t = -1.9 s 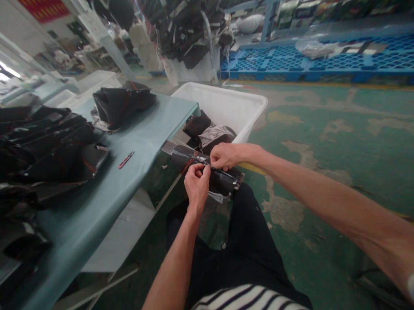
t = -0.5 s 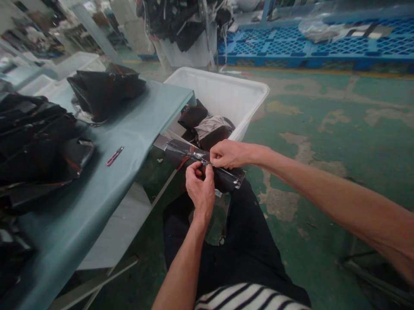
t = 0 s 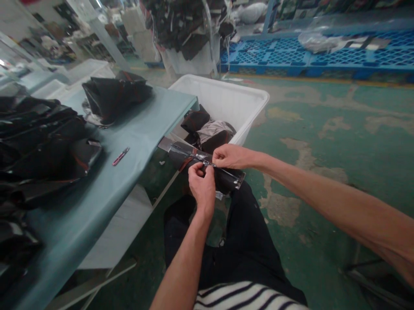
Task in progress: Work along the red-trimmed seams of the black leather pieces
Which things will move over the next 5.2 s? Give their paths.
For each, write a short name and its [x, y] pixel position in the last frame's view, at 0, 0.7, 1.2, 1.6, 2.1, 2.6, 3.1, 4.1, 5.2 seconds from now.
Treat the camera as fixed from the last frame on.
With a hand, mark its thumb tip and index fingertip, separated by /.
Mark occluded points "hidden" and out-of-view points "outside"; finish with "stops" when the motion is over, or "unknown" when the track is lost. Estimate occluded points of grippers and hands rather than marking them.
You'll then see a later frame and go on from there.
left hand: [208, 166]/[203, 164] [210, 169]/[205, 169] [210, 167]/[206, 170] [210, 168]/[205, 170] [208, 165]/[206, 171] [206, 164]/[204, 171] [206, 166]/[198, 170] [203, 166]/[197, 173] [210, 175]/[218, 171]
right hand: [217, 164]/[218, 167] [217, 166]/[218, 169] [215, 165]/[217, 169] [212, 165]/[214, 167] [214, 163]/[216, 167] [215, 162]/[216, 167] [205, 166]/[213, 163] stops

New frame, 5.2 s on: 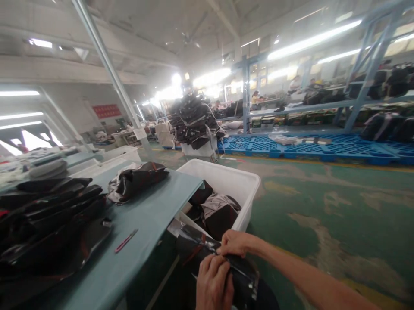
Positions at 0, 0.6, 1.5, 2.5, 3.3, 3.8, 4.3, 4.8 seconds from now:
left hand: [225, 272]/[233, 265] [229, 275]/[234, 264] [229, 274]/[232, 263] [235, 279]/[239, 268] [240, 292]/[243, 270] [247, 287]/[245, 268] [242, 283]/[244, 269] [245, 282]/[247, 272]
right hand: [220, 254]/[226, 256] [223, 249]/[225, 249] [234, 259]/[241, 265] [235, 258]/[238, 260] [235, 260]/[236, 259] [237, 259]/[239, 262] [240, 257]/[239, 255] [255, 281]/[251, 265]

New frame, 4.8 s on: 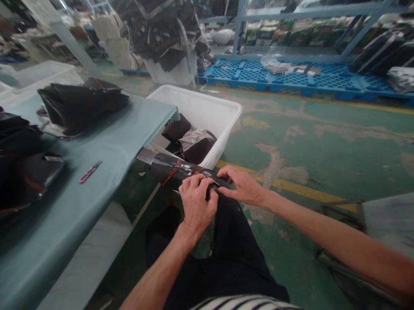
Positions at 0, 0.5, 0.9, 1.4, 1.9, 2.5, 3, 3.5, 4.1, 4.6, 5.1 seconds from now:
black leather piece with red trim: [186, 174] [189, 174] [192, 174] [195, 174] [193, 173] [195, 174] [197, 174] [193, 175] [193, 177] [190, 176] [186, 179]
left hand: [211, 189]/[213, 183] [211, 190]/[213, 184] [213, 192]/[215, 189] [214, 190]/[216, 184] [214, 192]/[219, 186] [215, 191]/[221, 191] [217, 191]/[222, 185] [217, 192]/[225, 186] [219, 202]/[228, 188] [220, 205]/[226, 189] [217, 205]/[223, 190]
right hand: [220, 188]/[218, 178] [220, 189]/[218, 179] [219, 189]/[218, 179] [219, 189]/[219, 178] [219, 192]/[218, 178] [223, 195]/[218, 178] [223, 194]/[218, 178] [222, 195]/[218, 178] [226, 184]/[219, 179] [220, 180]/[219, 179] [212, 180]/[217, 176]

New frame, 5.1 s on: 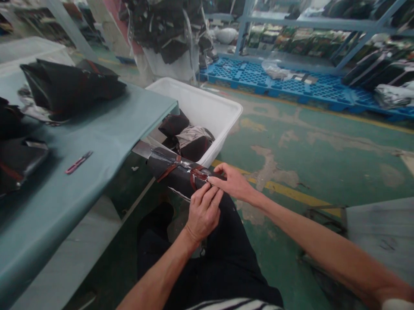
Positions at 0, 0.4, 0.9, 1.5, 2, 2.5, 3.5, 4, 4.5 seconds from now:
black leather piece with red trim: [184, 176] [182, 178] [182, 176] [183, 174] [176, 180] [184, 177] [186, 179] [186, 181] [182, 174]
left hand: [215, 204]/[223, 190] [212, 209]/[219, 194] [211, 194]/[210, 177] [212, 196]/[206, 173] [204, 190]/[200, 172] [189, 167]/[191, 157] [189, 165]/[192, 160] [191, 167]/[193, 161] [183, 162]/[187, 158]
right hand: [211, 178]/[216, 175] [213, 175]/[214, 176] [214, 175]/[212, 175] [208, 181]/[213, 177] [212, 181]/[209, 178] [203, 152]/[203, 149] [224, 165]/[226, 163] [205, 165]/[209, 169] [234, 173]/[229, 179]

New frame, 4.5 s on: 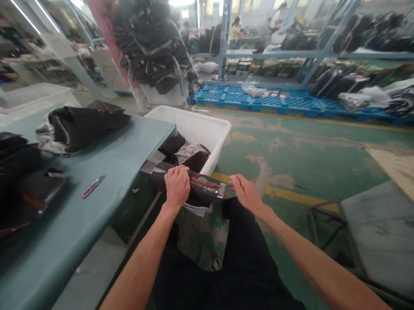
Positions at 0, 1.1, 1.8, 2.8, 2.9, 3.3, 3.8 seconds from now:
black leather piece with red trim: [188, 185] [187, 185] [187, 188] [174, 186] [174, 187] [187, 194] [187, 191]
left hand: [188, 174]/[190, 170] [186, 174]/[189, 169] [164, 170]/[166, 165] unknown
right hand: [232, 178]/[229, 184] [217, 188]/[222, 191] [191, 176]/[190, 173] [186, 176]/[184, 178] [188, 178]/[186, 178] stops

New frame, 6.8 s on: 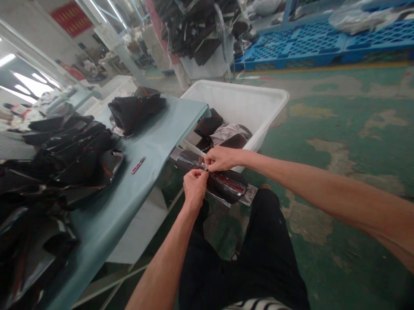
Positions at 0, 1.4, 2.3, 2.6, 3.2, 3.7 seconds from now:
left hand: [206, 173]/[207, 175] [205, 172]/[202, 176] [199, 174]/[196, 174] [205, 179]/[209, 171] [204, 177]/[206, 174] [203, 183]/[204, 173]

